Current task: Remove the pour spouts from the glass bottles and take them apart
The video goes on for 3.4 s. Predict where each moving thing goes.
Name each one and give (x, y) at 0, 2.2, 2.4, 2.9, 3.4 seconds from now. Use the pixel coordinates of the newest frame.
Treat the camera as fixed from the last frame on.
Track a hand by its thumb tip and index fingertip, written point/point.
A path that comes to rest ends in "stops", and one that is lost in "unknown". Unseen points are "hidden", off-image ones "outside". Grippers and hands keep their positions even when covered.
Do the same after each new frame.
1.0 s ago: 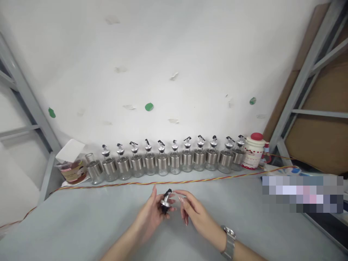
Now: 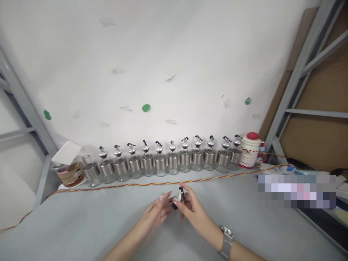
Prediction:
chrome and black pour spout: (179, 198) (85, 154) (85, 154) (87, 155) (88, 157)
left hand: (163, 198)/(172, 192) (87, 150)/(88, 151) (90, 151)/(92, 152) (90, 153)/(92, 152) (90, 155)/(92, 153)
right hand: (178, 201)/(179, 186) (177, 216)/(171, 198) (177, 217)/(171, 199) (177, 217)/(171, 199) (177, 220)/(169, 202)

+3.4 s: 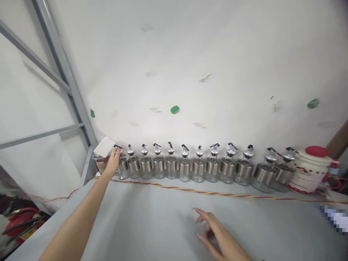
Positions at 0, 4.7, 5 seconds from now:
glass bottle with steel sleeve: (264, 175) (265, 175) (275, 175)
chrome and black pour spout: (271, 155) (274, 156) (289, 158)
right hand: (204, 234)/(195, 211) (264, 161)/(271, 162) (274, 164)/(286, 159)

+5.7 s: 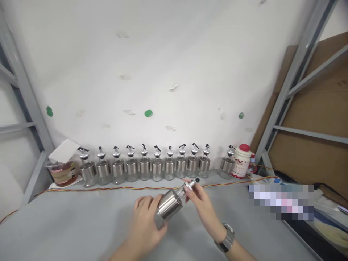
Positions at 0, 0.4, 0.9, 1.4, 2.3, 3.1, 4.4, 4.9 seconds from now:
glass bottle with steel sleeve: (169, 205) (168, 204) (167, 208) (163, 202) (162, 201) (166, 203) (222, 164) (216, 166)
chrome and black pour spout: (190, 186) (189, 196) (195, 192) (189, 193) (188, 196) (158, 193) (151, 198) (153, 200)
left hand: (162, 220)/(165, 197) (151, 209)/(163, 194) (158, 225)/(163, 202) (148, 213)/(156, 195) (145, 208)/(155, 191) (162, 217)/(154, 192) (147, 205)/(156, 194) (150, 206)/(155, 196)
right hand: (186, 187)/(184, 182) (186, 188)/(190, 204) (187, 196)/(189, 191) (183, 191)/(187, 194) (190, 187)/(190, 197) (173, 216)/(169, 203) (215, 166)/(223, 167) (216, 170)/(218, 168)

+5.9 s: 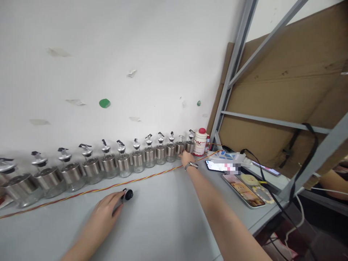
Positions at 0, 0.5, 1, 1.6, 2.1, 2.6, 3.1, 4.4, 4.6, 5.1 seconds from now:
chrome and black pour spout: (125, 195) (128, 200) (132, 205) (139, 202) (135, 206) (136, 213) (136, 205) (134, 206) (134, 206) (133, 215)
black spout stopper: (129, 194) (134, 199) (137, 203) (142, 200) (141, 206) (140, 213) hidden hidden hidden (138, 213)
left hand: (120, 204)/(124, 192) (124, 206)/(129, 195) (130, 212)/(135, 201) (140, 212)/(138, 205) (134, 209)/(134, 216) (134, 203)/(136, 221) (129, 211)/(134, 214) (130, 211)/(133, 215) (130, 211)/(132, 217) (133, 199)/(134, 220)
right hand: (181, 154)/(183, 152) (140, 191)/(138, 184) (137, 195)/(139, 201) (139, 187)/(142, 200) (135, 193)/(139, 208) (138, 202)/(138, 213) (135, 192)/(137, 210) (135, 193)/(138, 211) (135, 195)/(138, 213) (136, 201)/(139, 216)

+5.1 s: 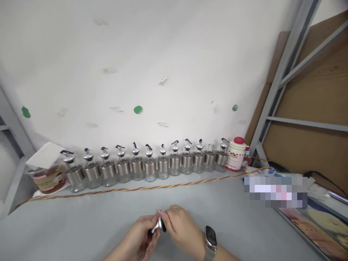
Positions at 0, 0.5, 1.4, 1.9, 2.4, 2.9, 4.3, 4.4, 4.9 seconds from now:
chrome and black pour spout: (159, 225) (163, 216) (165, 220) (165, 222) (165, 221) (164, 220) (162, 218) (160, 217) (147, 208)
black spout stopper: (164, 225) (167, 215) (170, 220) (168, 222) (170, 221) (168, 219) (166, 217) (164, 217) (174, 198)
left hand: (159, 208)/(160, 232) (158, 223)/(162, 221) (160, 227)/(163, 226) (163, 215)/(164, 235) (157, 227)/(161, 231) (163, 225)/(161, 236) (161, 212)/(159, 232) (159, 209)/(161, 230) (145, 196)/(149, 216)
right hand: (162, 211)/(165, 228) (163, 197)/(165, 217) (162, 201)/(165, 221) (165, 204)/(169, 227) (163, 205)/(167, 226) (164, 203)/(169, 222) (164, 203)/(166, 222) (163, 207)/(168, 222) (170, 196)/(177, 201)

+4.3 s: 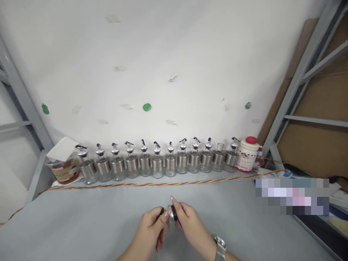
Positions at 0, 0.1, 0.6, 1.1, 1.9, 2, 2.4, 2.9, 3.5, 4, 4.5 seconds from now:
chrome and black pour spout: (170, 213) (169, 213) (156, 203) (158, 204) (165, 210) (165, 211) (167, 216) (168, 211) (169, 205) (170, 203) (171, 206)
black spout stopper: (175, 212) (173, 213) (182, 195) (182, 202) (181, 199) stops
left hand: (169, 208)/(167, 227) (168, 204)/(170, 225) (154, 192)/(158, 211) (157, 194)/(160, 215) (162, 198)/(165, 219) (164, 201)/(166, 221) (165, 200)/(169, 224) (165, 208)/(164, 223) (166, 211)/(166, 208) (164, 209)/(164, 210) (167, 212)/(165, 211)
right hand: (172, 199)/(174, 217) (172, 203)/(176, 218) (178, 193)/(185, 199) (180, 189)/(185, 200) (171, 210)/(169, 210) (172, 207)/(172, 215) (164, 226)/(167, 217) (172, 219)/(163, 202) (175, 210)/(167, 202) (176, 208)/(169, 192) (178, 209)/(168, 193)

